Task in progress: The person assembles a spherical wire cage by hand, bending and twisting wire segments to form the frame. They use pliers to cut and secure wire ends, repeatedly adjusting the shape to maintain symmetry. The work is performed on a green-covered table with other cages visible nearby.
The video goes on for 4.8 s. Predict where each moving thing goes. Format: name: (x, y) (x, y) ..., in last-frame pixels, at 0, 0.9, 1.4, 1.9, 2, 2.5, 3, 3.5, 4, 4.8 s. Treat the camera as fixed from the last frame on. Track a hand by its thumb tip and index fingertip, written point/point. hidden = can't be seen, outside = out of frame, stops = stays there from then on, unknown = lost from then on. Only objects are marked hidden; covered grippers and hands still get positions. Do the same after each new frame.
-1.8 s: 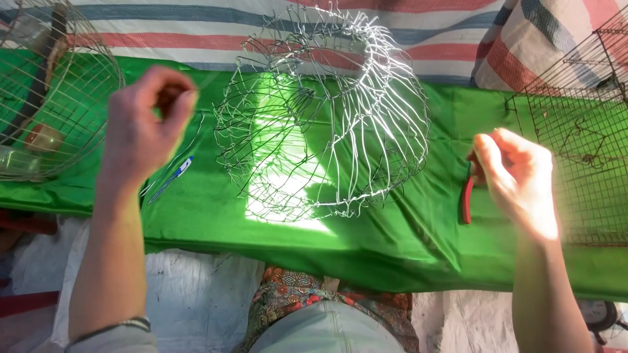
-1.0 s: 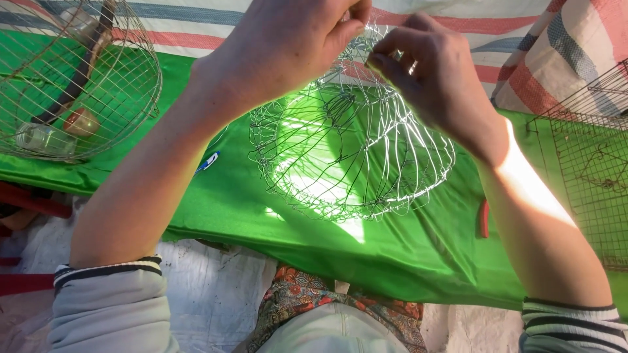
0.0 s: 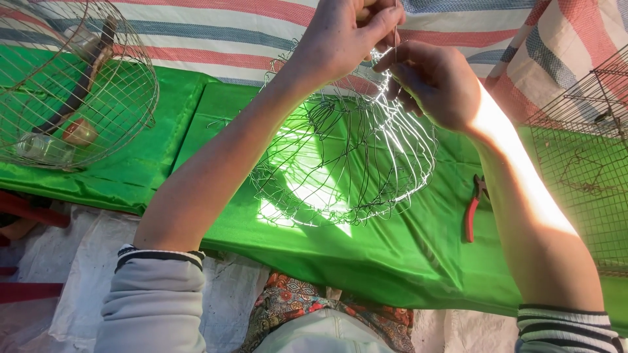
unfinished silver wire cage frame: (341, 132) (347, 140) (360, 136) (362, 142) (361, 141) (372, 136) (371, 107) (352, 127) (342, 129) (341, 132)
left hand: (398, 11)/(400, 22) (200, 135)/(200, 135) (291, 52)/(294, 53) (318, 54)/(317, 74) (321, 49)/(320, 78) (333, 41)/(310, 73) (317, 55)/(312, 91) (305, 87)/(304, 122) (311, 111)/(314, 123) (309, 127)/(316, 125)
right hand: (391, 66)/(378, 74) (406, 78)/(395, 77) (453, 113)/(450, 105) (447, 116)/(434, 115) (441, 118)/(432, 115) (447, 111)/(444, 94) outside/(445, 29) (382, 23)/(405, 51) (347, 64)/(346, 62) (348, 82)/(341, 70)

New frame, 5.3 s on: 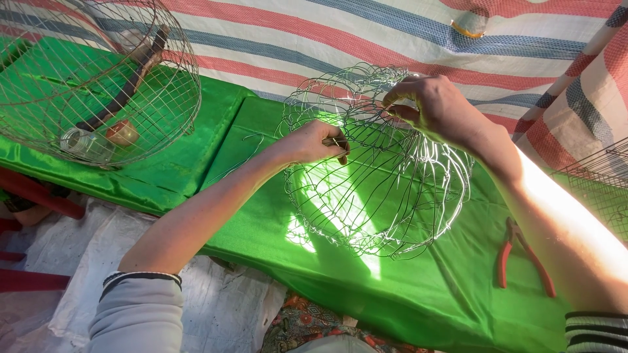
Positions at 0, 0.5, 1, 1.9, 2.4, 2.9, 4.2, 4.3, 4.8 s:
unfinished silver wire cage frame: (378, 162) (378, 160) (386, 167) (385, 161) (385, 160) (387, 162) (400, 172) (400, 174) (395, 181)
left hand: (342, 153)/(350, 150) (338, 150)/(344, 147) (351, 114)/(355, 104) (363, 90)/(364, 87) (363, 87)/(369, 96) (379, 97)/(377, 95) (372, 114)/(367, 118) (371, 121)/(368, 119) (374, 129)/(374, 130)
right hand: (392, 113)/(384, 105) (392, 112)/(385, 105) (409, 104)/(406, 91) (479, 185)/(479, 179) (465, 188)/(462, 185) (469, 185)/(457, 184) (501, 139)/(491, 131) (499, 139)/(490, 130) (493, 148)/(482, 138)

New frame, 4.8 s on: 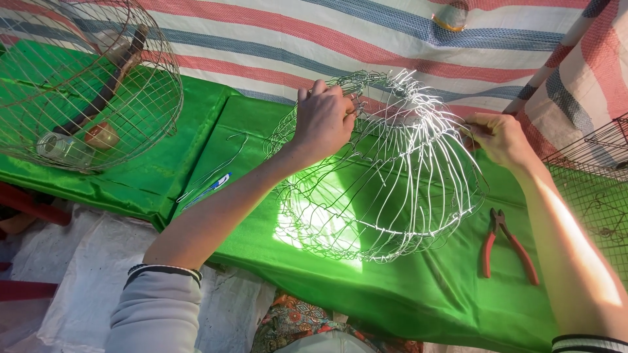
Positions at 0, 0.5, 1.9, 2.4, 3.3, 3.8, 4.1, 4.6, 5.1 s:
unfinished silver wire cage frame: (375, 167) (375, 166) (381, 165) (379, 164) (387, 164) (387, 167) (387, 166) (384, 165) (382, 166)
left hand: (351, 115)/(351, 116) (356, 119)/(352, 113) (342, 150)/(349, 151) (344, 136)/(347, 151) (346, 140)/(344, 165) (339, 136)/(340, 164) (338, 144)/(339, 164) (339, 137)/(339, 165) (345, 135)/(343, 164)
right hand: (468, 131)/(458, 122) (438, 117)/(429, 105) (398, 127)/(396, 111) (390, 124)/(388, 109) (395, 126)/(395, 113) (396, 123)/(396, 118) (394, 119)/(395, 116) (390, 118)/(391, 115) (386, 120)/(388, 118)

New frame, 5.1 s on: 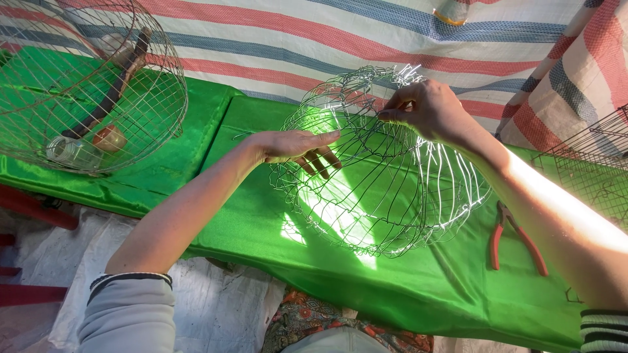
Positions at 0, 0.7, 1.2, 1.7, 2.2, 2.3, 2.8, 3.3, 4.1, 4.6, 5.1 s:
left hand: (342, 131)/(342, 161) (335, 122)/(338, 169) (329, 150)/(326, 164) (372, 105)/(362, 107) (369, 100)/(371, 82) (369, 105)/(370, 84) (373, 110)/(377, 85) (379, 119)/(372, 88) (373, 110)/(366, 108) (337, 129)/(332, 137) (325, 166)/(330, 159)
right hand: (383, 116)/(386, 114) (382, 118)/(385, 115) (385, 115)/(384, 114) (381, 104)/(377, 102) (381, 105)/(374, 100) (381, 106)/(375, 100) (382, 109)/(376, 105) (384, 105)/(376, 105) (381, 107)/(377, 104) (383, 110)/(382, 107) (394, 113)/(393, 110)

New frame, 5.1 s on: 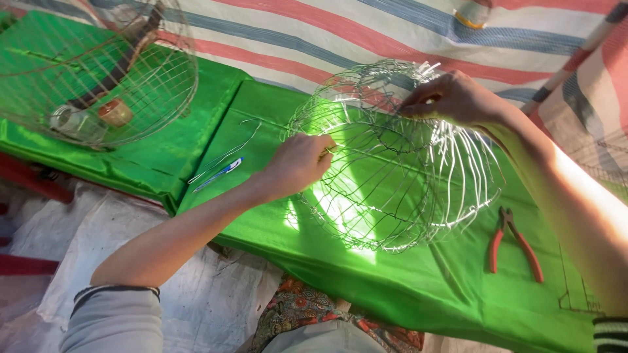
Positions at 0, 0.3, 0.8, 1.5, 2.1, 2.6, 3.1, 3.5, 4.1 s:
unfinished silver wire cage frame: (394, 157) (392, 157) (394, 160) (405, 168) (406, 169) (405, 169) (404, 172) stops
left hand: (330, 159)/(336, 152) (345, 152)/(356, 152) (353, 161)/(353, 153) (379, 154)/(383, 169) (389, 161)/(393, 174) (392, 155)/(381, 166) (388, 158)/(380, 166) (376, 194)/(382, 172) (354, 197)/(377, 173)
right hand: (405, 110)/(403, 108) (403, 113)/(401, 109) (401, 115)/(400, 113) (405, 122)/(406, 122) (402, 125)/(407, 123) (400, 123)/(405, 122) (396, 124)/(404, 126) (401, 132)/(399, 130) (399, 130)/(398, 126)

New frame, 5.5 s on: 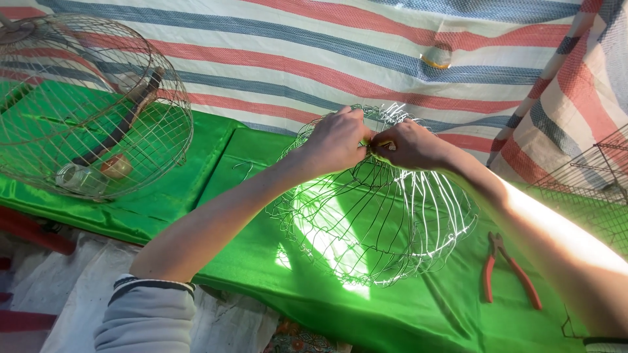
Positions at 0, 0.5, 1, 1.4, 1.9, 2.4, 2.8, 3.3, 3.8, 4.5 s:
unfinished silver wire cage frame: (373, 194) (367, 197) (372, 198) (364, 194) (359, 194) (366, 195) (369, 196) (379, 194) (382, 196) (384, 197)
left hand: (362, 150)/(365, 148) (364, 150)/(355, 156) (365, 146)/(355, 160) (368, 142)/(357, 142) (362, 138)/(352, 139) (361, 136)/(355, 152) (362, 138)/(358, 149) (368, 133)/(372, 144) (372, 141)/(371, 149) (375, 143)/(378, 152)
right hand: (375, 153)/(366, 149) (374, 154)/(360, 146) (371, 154)/(360, 149) (376, 155)/(368, 151) (369, 155)/(362, 141) (373, 149)/(368, 141) (375, 147)/(370, 141) (377, 151)/(371, 140) (383, 149)/(376, 143) (386, 150)/(379, 142)

